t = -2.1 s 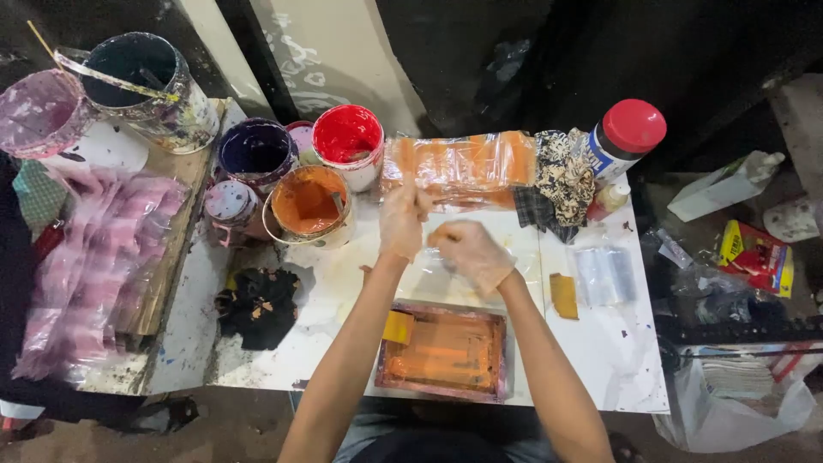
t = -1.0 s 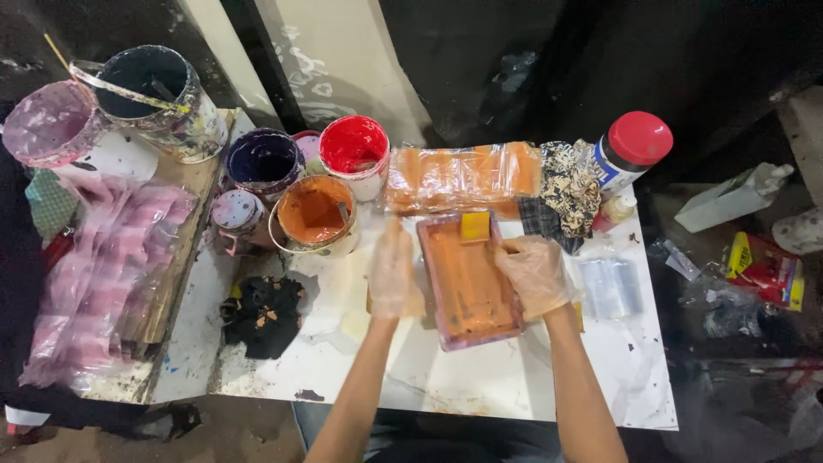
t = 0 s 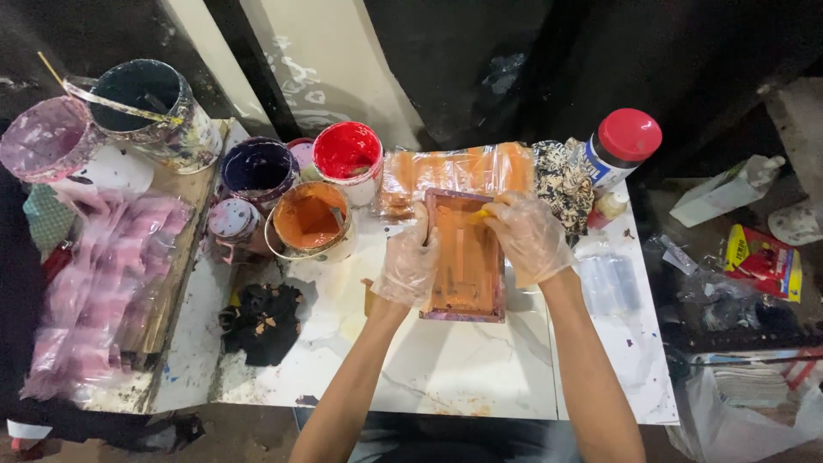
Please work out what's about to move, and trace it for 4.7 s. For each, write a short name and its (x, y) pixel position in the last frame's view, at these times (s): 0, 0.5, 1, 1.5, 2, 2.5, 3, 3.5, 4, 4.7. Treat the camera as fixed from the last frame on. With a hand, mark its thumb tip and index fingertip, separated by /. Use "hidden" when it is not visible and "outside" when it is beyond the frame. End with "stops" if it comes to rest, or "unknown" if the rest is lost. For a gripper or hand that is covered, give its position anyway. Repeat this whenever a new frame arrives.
orange-inked screen printing frame: (463, 256) (469, 254) (482, 226) (419, 285) (404, 282) (423, 262) (425, 261) (398, 282) stops
yellow squeegee: (489, 211) (481, 201) (520, 183) (435, 244) (420, 243) (442, 218) (449, 217) (411, 238) (409, 240) (406, 247)
left hand: (434, 233)/(422, 204) (441, 228)/(432, 203) (446, 191)/(445, 167) (384, 265)/(378, 243) (373, 260)/(369, 241) (400, 233)/(389, 222) (395, 236)/(389, 210) (378, 265)/(370, 241) (374, 265)/(367, 239) (370, 267)/(362, 246)
right hand: (486, 217)/(485, 214) (484, 209)/(483, 202) (521, 189)/(519, 183) (436, 249)/(438, 251) (420, 244)/(421, 246) (442, 228)/(445, 230) (454, 227)/(449, 221) (414, 240)/(415, 237) (414, 243)/(414, 242) (412, 250)/(412, 248)

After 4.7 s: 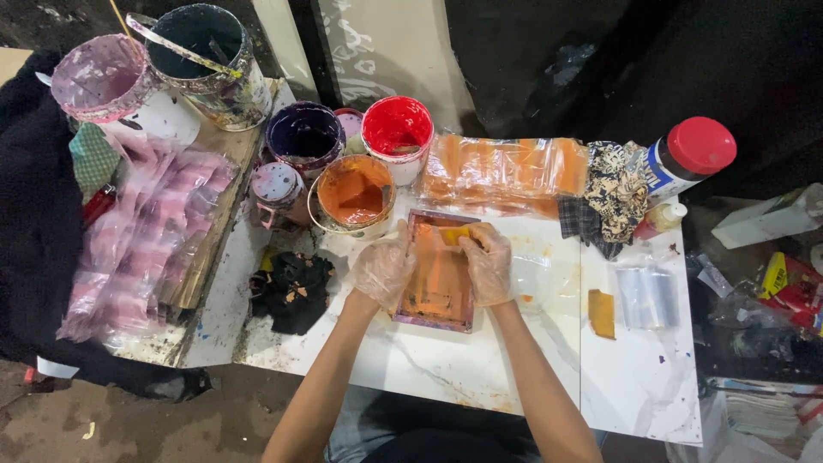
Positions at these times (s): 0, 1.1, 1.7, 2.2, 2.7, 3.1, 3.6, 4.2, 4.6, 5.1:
yellow squeegee: (455, 235) (433, 285) (437, 254) (433, 276) (434, 293) (437, 235) (431, 305) (429, 303) (441, 238) (428, 305)
right hand: (458, 238)/(458, 237) (444, 293)/(439, 295) (447, 267)/(442, 268) (443, 279)/(442, 279) (446, 297)/(442, 301) (447, 242)/(446, 246) (454, 312)/(444, 300) (446, 310)/(439, 312) (463, 255)/(463, 247) (453, 304)/(441, 298)

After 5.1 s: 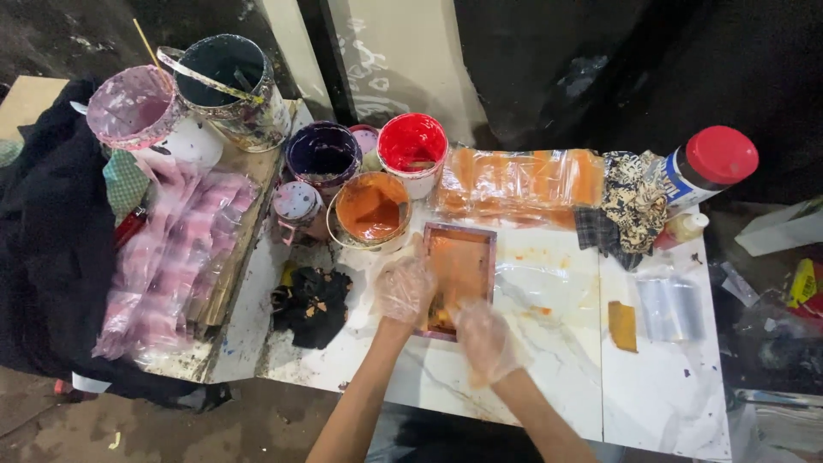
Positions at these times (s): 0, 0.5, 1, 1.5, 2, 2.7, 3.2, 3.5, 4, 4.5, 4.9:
yellow squeegee: (445, 316) (447, 296) (450, 250) (451, 298) (445, 315) (444, 310) (450, 256) (443, 314) (454, 246) stops
left hand: (419, 268)/(414, 235) (426, 263)/(419, 238) (419, 265)/(414, 240) (420, 266)/(412, 240) (427, 264)/(421, 263) (422, 265)/(417, 248) (422, 266)/(416, 244) (422, 266)/(418, 254) (423, 265)/(417, 243) stops
right hand: (469, 315)/(457, 309) (461, 301)/(453, 296) (465, 260)/(462, 250) (472, 313)/(466, 306) (464, 324)/(454, 320) (463, 323)/(451, 313) (454, 260)/(448, 263) (461, 331)/(454, 322) (459, 241)/(453, 235) (495, 242)/(498, 224) (529, 247)/(528, 223)

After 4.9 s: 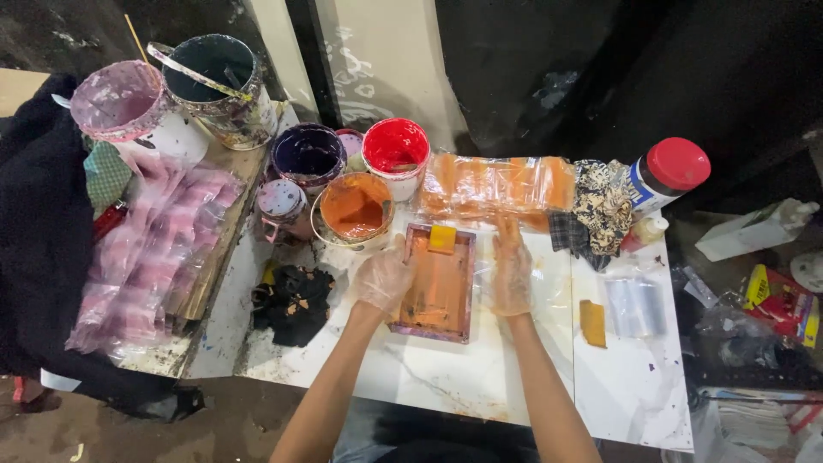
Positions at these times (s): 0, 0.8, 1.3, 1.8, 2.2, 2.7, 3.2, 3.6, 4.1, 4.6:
orange-inked screen printing frame: (435, 283) (483, 251) (497, 211) (479, 203) (485, 215) (499, 250) (513, 226) (489, 261) (474, 275) (473, 281)
yellow squeegee: (442, 238) (490, 189) (503, 134) (479, 127) (489, 143) (514, 193) (534, 189) (513, 236) (494, 253) (493, 257)
left hand: (414, 258)/(405, 240) (442, 221)/(435, 194) (444, 183)/(443, 162) (431, 178)/(414, 148) (442, 189)/(426, 161) (475, 208)/(466, 199) (468, 214)/(457, 188) (466, 228)/(453, 202) (452, 252)/(441, 217) (448, 258)/(435, 224)
right hand: (511, 240)/(510, 220) (522, 248)/(511, 228) (532, 265)/(521, 253) (543, 242)/(529, 240) (553, 235)/(537, 239) (539, 190)/(538, 173) (538, 203)/(544, 187) (506, 250)/(516, 243) (492, 262)/(497, 258) (493, 264)/(497, 265)

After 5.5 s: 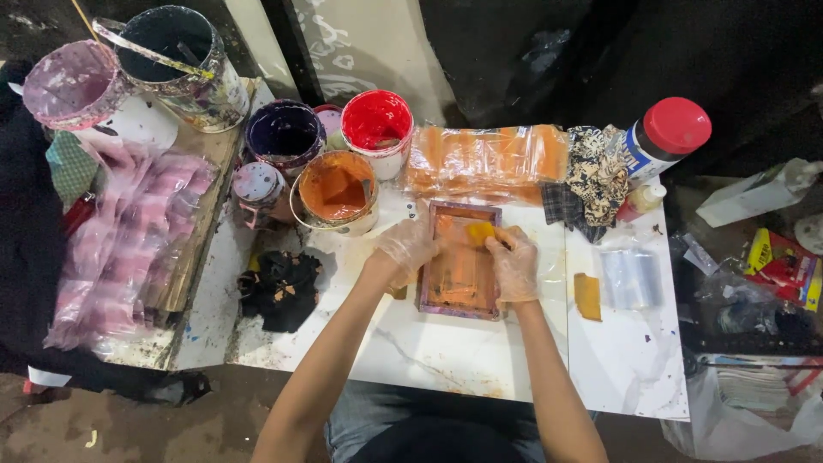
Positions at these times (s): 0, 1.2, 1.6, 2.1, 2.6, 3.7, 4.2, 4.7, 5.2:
yellow squeegee: (481, 231) (477, 225) (477, 226) (477, 224) (478, 225) (460, 255) (460, 222) (453, 282) (449, 267)
left hand: (448, 240)/(425, 206) (413, 243)/(424, 229) (422, 265)/(422, 230) (427, 246)/(428, 226) (414, 241)/(431, 223) (438, 212)/(440, 208) (436, 207)/(439, 203) (433, 207)/(432, 211) (434, 213)/(434, 209)
right hand: (485, 238)/(488, 230) (487, 229)/(488, 222) (487, 229)/(488, 222) (486, 230)/(486, 221) (486, 230)/(487, 222) (469, 260)/(464, 268) (458, 227)/(465, 232) (465, 281)/(469, 287) (466, 277)/(456, 271)

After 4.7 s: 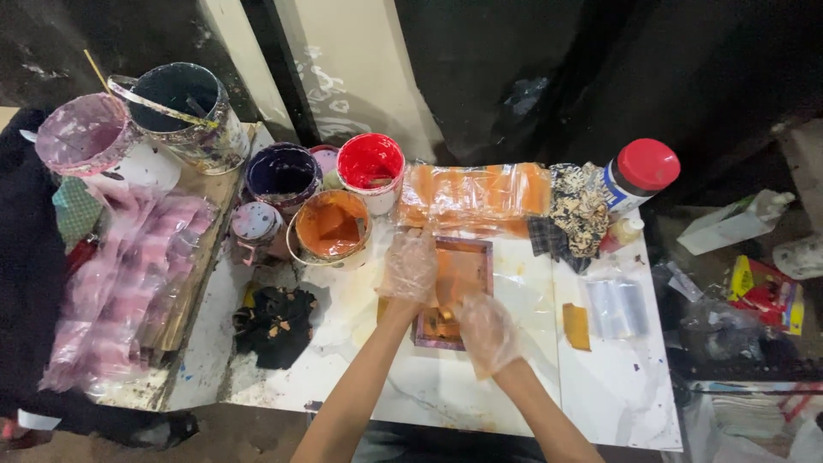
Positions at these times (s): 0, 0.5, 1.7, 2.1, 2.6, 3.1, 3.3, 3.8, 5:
yellow squeegee: (447, 314) (443, 299) (450, 265) (446, 319) (442, 280) (444, 283) (443, 260) (449, 293) (442, 307)
left hand: (425, 242)/(425, 246) (427, 248)/(427, 244) (427, 245)/(428, 244) (427, 265)/(424, 240) (428, 254)/(425, 239) (425, 261)/(426, 238) (423, 247)/(426, 241) (423, 256)/(426, 243) (426, 243)/(427, 240)
right hand: (459, 312)/(463, 319) (459, 309)/(450, 304) (451, 276)/(458, 278) (470, 332)/(459, 325) (447, 306)/(452, 267) (471, 285)/(476, 275) (456, 276)/(450, 279) (464, 303)/(460, 308) (455, 313)/(447, 309)

